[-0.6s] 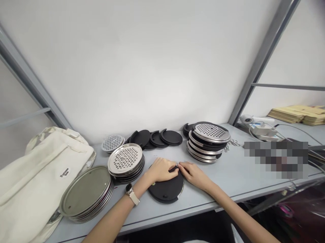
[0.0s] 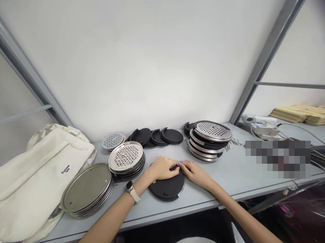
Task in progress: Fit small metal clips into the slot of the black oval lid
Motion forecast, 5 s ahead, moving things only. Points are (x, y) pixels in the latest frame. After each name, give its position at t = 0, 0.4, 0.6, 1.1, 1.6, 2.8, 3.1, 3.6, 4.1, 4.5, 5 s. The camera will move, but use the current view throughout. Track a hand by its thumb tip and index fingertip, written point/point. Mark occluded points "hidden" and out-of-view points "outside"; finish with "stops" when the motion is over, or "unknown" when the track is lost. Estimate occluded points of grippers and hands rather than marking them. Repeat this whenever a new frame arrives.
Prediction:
left hand: (178, 169)/(173, 170) (177, 170)/(172, 170) (177, 170)/(172, 171) (177, 170)/(172, 171) (178, 171)/(176, 163) (175, 168)/(176, 164) (176, 168)/(173, 166) (178, 170)/(175, 169) (179, 170)/(177, 164) (178, 170)/(177, 166) (178, 171)/(177, 166)

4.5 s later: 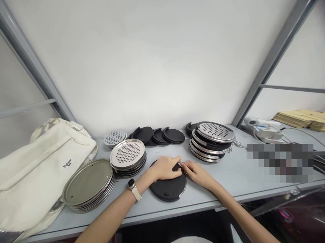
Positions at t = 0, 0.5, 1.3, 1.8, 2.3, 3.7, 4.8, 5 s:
right hand: (181, 163)/(184, 174) (181, 164)/(184, 174) (181, 163)/(188, 174) (183, 161)/(191, 170) (182, 161)/(186, 168) (181, 166)/(186, 176) (181, 165)/(185, 174) (181, 165)/(182, 173)

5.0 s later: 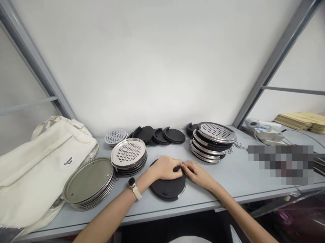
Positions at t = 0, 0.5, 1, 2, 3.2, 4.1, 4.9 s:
left hand: (180, 170)/(176, 168) (180, 170)/(177, 169) (180, 170)/(177, 169) (180, 170)/(177, 169) (180, 170)/(177, 169) (180, 171)/(180, 162) (180, 172)/(178, 168)

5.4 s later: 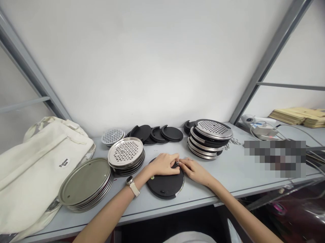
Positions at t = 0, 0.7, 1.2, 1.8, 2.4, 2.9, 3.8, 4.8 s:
right hand: (179, 163)/(177, 168) (179, 162)/(184, 172) (179, 164)/(187, 171) (182, 160)/(189, 168) (178, 161)/(179, 170) (179, 161)/(183, 170) (179, 161)/(181, 170) (179, 162)/(186, 171)

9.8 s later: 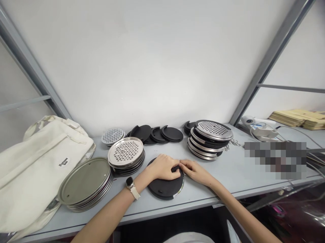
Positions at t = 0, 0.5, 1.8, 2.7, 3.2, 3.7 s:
left hand: (178, 171)/(174, 169) (179, 169)/(176, 166) (178, 171)/(178, 165) (175, 163)/(173, 160) (178, 169)/(177, 166) (178, 168)/(175, 165)
right hand: (179, 164)/(181, 172) (180, 163)/(185, 172) (179, 163)/(188, 171) (181, 161)/(190, 169) (180, 162)/(187, 171) (179, 162)/(180, 171)

